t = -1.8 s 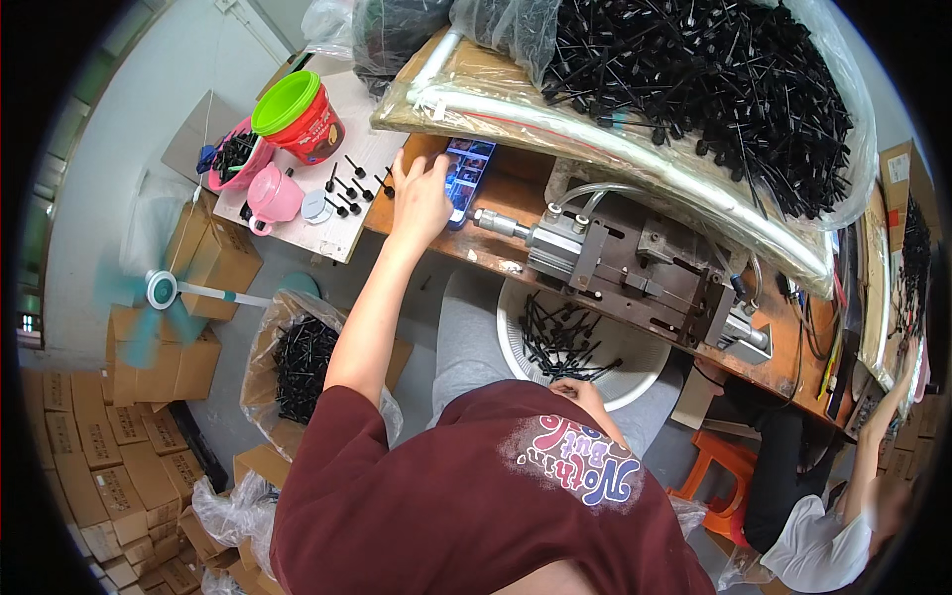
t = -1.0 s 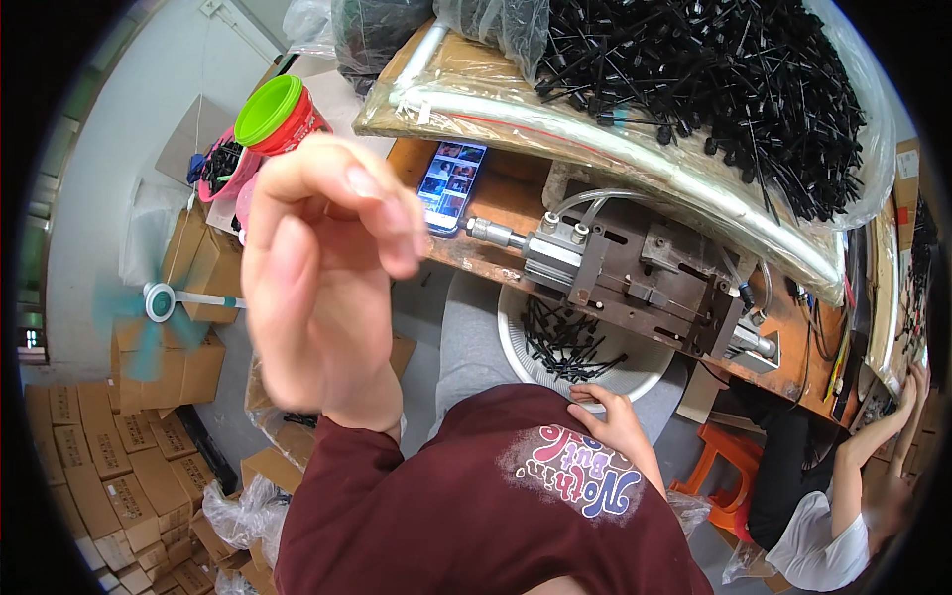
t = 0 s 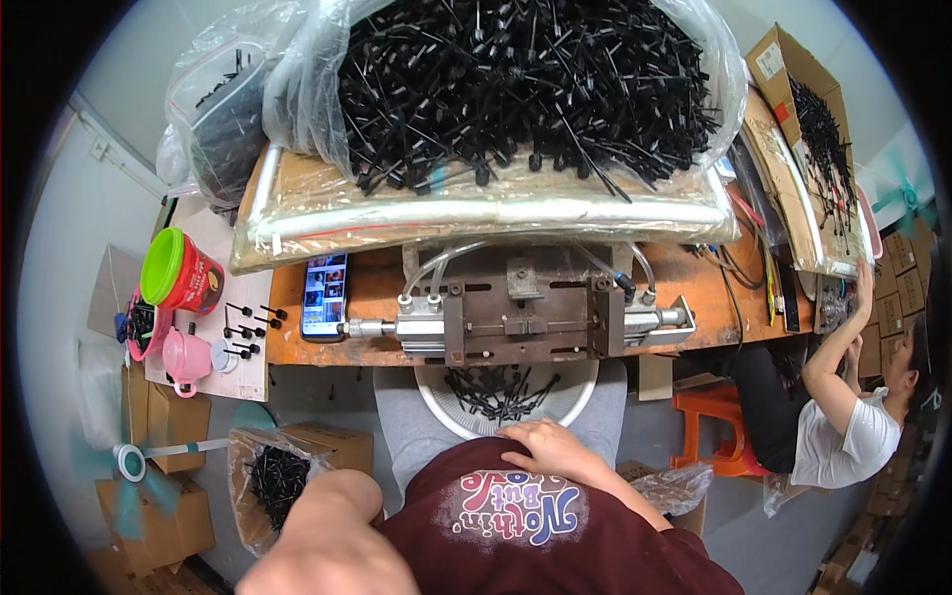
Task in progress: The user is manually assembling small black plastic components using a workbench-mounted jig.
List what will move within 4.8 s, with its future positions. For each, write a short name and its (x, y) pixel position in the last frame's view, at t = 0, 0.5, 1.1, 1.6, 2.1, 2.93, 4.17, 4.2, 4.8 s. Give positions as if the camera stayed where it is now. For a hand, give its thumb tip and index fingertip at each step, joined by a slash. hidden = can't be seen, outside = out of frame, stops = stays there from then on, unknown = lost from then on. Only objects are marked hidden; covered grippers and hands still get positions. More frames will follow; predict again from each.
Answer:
right hand: (506, 457)/(501, 433) (498, 460)/(492, 435) (505, 457)/(501, 434) (502, 457)/(496, 435) (501, 452)/(498, 433) (519, 448)/(516, 427) (600, 180)/(614, 170) (596, 161)/(614, 153) (605, 164)/(611, 159)

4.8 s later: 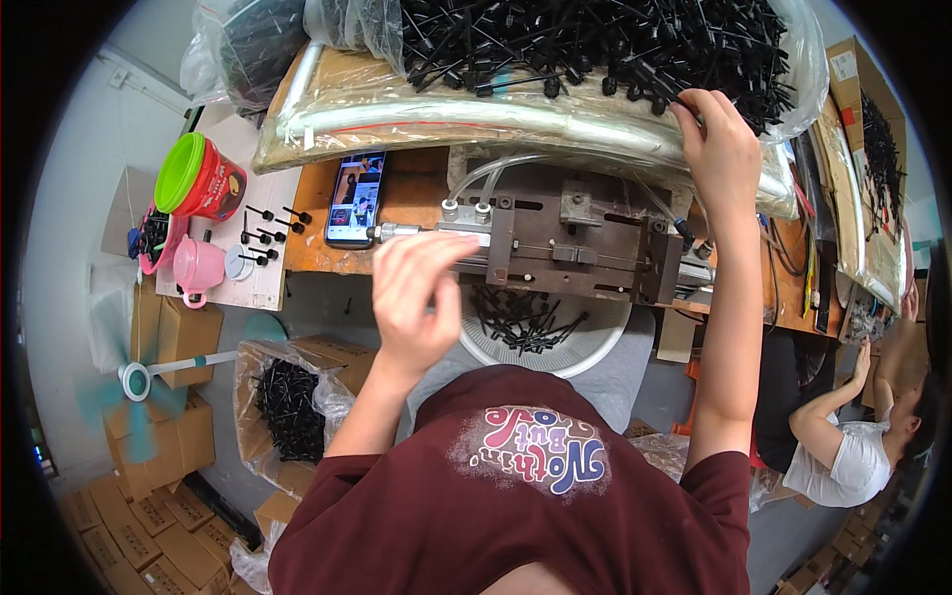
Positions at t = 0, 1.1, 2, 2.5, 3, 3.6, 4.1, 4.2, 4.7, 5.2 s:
black plastic stem with cap: hidden (574, 268) (577, 247) (575, 250) hidden hidden hidden hidden hidden hidden
black plastic stem with cap: (681, 104) (643, 319) (661, 318) (633, 291) (621, 290) (587, 283) (575, 241) (575, 241) hidden hidden
black plastic stem with cap: hidden hidden hidden hidden hidden hidden (530, 75) (543, 71) (568, 198) (573, 252)
left hand: (438, 267)/(467, 246) (570, 325)/(578, 292) (565, 311)/(569, 295) (566, 318)/(569, 300) (334, 225)/(334, 196) (483, 124)/(491, 98) (505, 80)/(503, 77) (519, 83)/(521, 76) (574, 246)/(567, 209) (563, 323)/(566, 305)
right hand: (678, 105)/(684, 102) (625, 273)/(618, 248) (652, 355)/(662, 264) (598, 332)/(627, 310) (588, 335)/(610, 317) (573, 322)/(585, 305) (571, 303)/(574, 297) (570, 304)/(575, 298) (572, 308)/(574, 298) (694, 135)/(707, 129)

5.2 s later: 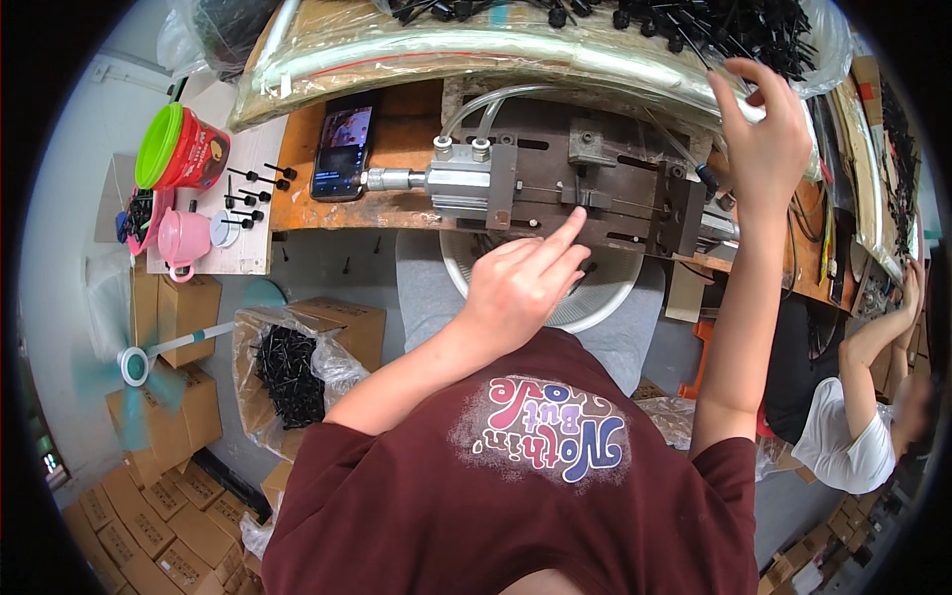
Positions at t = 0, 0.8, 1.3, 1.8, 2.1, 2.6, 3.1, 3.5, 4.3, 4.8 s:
black plastic stem with cap: hidden hidden (592, 220) (586, 185) (589, 182) hidden hidden hidden hidden hidden
black plastic stem with cap: hidden hidden hidden (711, 43) (714, 44) (609, 230) (586, 186) (589, 179) hidden hidden
black plastic stem with cap: hidden hidden hidden hidden hidden hidden hidden hidden (619, 239) (579, 203)
left hand: (572, 275)/(575, 255) (596, 272)/(604, 210) (582, 274)/(589, 247) (576, 262)/(580, 245) (578, 264)/(582, 244) (600, 263)/(609, 194) (574, 267)/(575, 250) (579, 259)/(583, 242) (614, 285)/(601, 222) (582, 270)/(590, 235)
right hand: (714, 77)/(728, 72) (704, 162)/(697, 158) (727, 88)/(742, 63) (709, 61)/(713, 37) (711, 48)/(708, 30) (629, 210)/(626, 174) (677, 20)/outside (643, 26)/(636, 20) (606, 193)/(607, 155) (660, 87)/(643, 50)

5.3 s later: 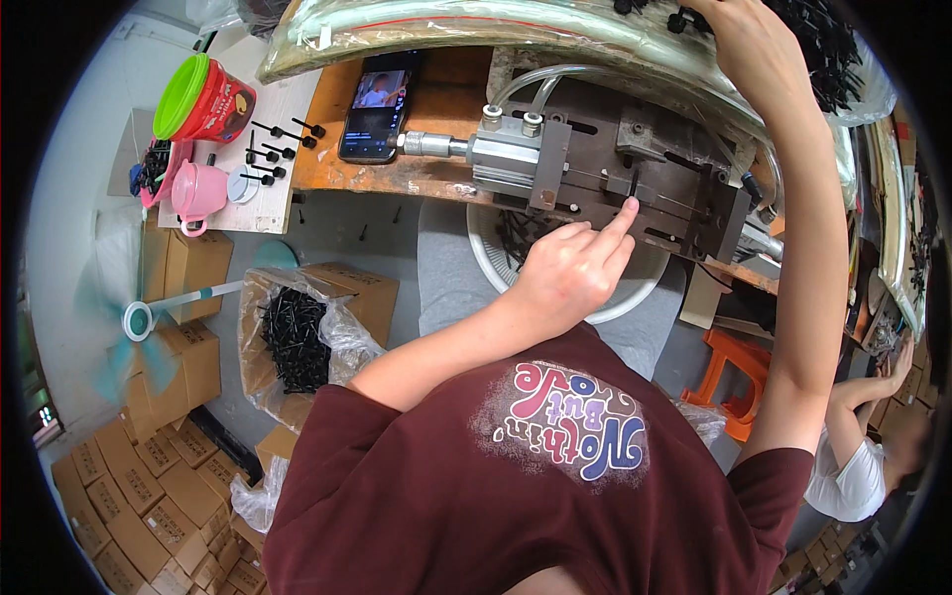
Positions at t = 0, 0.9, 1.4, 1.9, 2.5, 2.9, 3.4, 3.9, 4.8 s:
black plastic stem with cap: hidden (754, 62) (648, 215) (635, 182) (636, 175) (634, 194) hidden hidden hidden
black plastic stem with cap: hidden hidden hidden hidden (731, 32) (696, 132) (636, 185) (632, 182) hidden
left hand: (608, 263)/(616, 242) (626, 258)/(629, 233) (648, 260)/(651, 208) (617, 263)/(622, 242) (615, 254)/(623, 235) (611, 279)/(619, 258) (598, 333)/(596, 308) (606, 321)/(612, 305) (553, 268)/(591, 265)
right hand: (721, 26)/(705, 14) (741, 56)/(724, 25) (682, 186)/(667, 139) (717, 32)/(707, 18) (714, 49)/(709, 12) (686, 184)/(700, 148) (618, 255)/(627, 240) (618, 254)/(624, 237) (774, 81)/(773, 55)

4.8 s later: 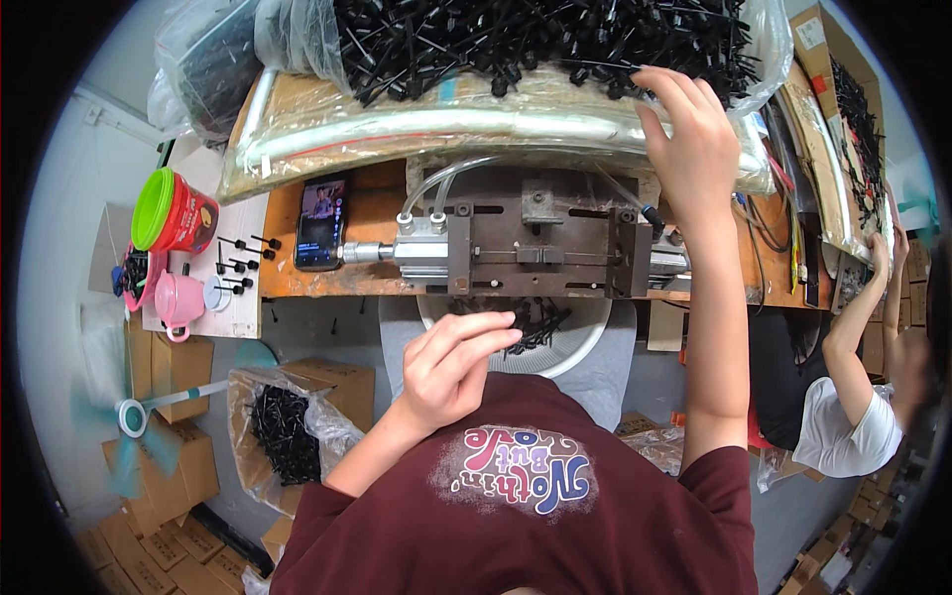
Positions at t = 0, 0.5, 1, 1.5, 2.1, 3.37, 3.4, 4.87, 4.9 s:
black plastic stem with cap: hidden (633, 89) (620, 208) (556, 273) (541, 240) hidden hidden hidden hidden
black plastic stem with cap: hidden hidden hidden hidden hidden (606, 92) (604, 91) (579, 278) (576, 278)
left hand: (479, 341)/(507, 333) (352, 296)/(342, 266) (264, 225)/(287, 202) (580, 106)/(588, 77) (599, 83)/(593, 64) (536, 320)/(542, 302) (535, 319)/(542, 301) (305, 208)/(312, 189) (336, 193)/(338, 183)
right hand: (650, 106)/(642, 82) (632, 101)/(636, 79) (616, 237)/(622, 221) (549, 324)/(548, 304) (546, 308)/(543, 294) (612, 97)/(598, 79) (610, 98)/(598, 80) (574, 322)/(580, 299) (569, 326)/(577, 304)

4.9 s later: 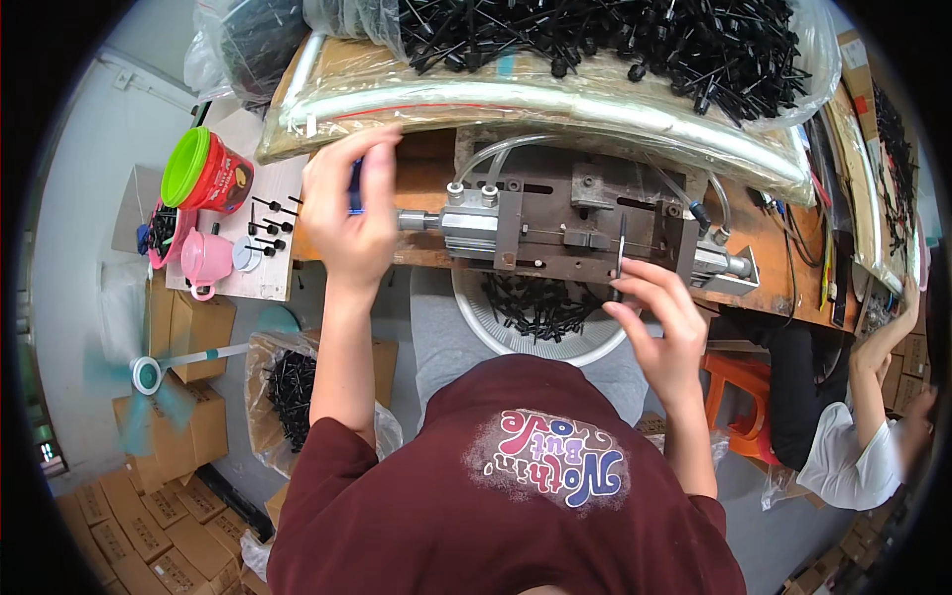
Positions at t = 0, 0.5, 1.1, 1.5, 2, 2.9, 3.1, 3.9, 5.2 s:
black plastic stem with cap: (620, 259) (583, 217) (589, 222) hidden hidden hidden hidden hidden hidden
black plastic stem with cap: hidden (565, 51) (603, 99) (584, 224) (588, 218) hidden hidden hidden hidden
black plastic stem with cap: hidden hidden hidden hidden (635, 86) (618, 278) (631, 276) (618, 291) (585, 226)
left hand: (386, 148)/(389, 138) (561, 67)/(550, 49) (616, 138)/(599, 113) (577, 280)/(586, 243) (578, 292)/(583, 273) (327, 207)/(336, 183) (317, 206)/(353, 175) (345, 166)/(348, 155) (590, 44)/(585, 37)
right hand: (610, 307)/(619, 285) (573, 290)/(582, 276) (582, 283)/(590, 260) (662, 90)/(669, 66) (622, 112)/(630, 92) (599, 321)/(610, 301) (608, 322)/(623, 304) (598, 332)/(611, 316) (581, 301)/(581, 283)

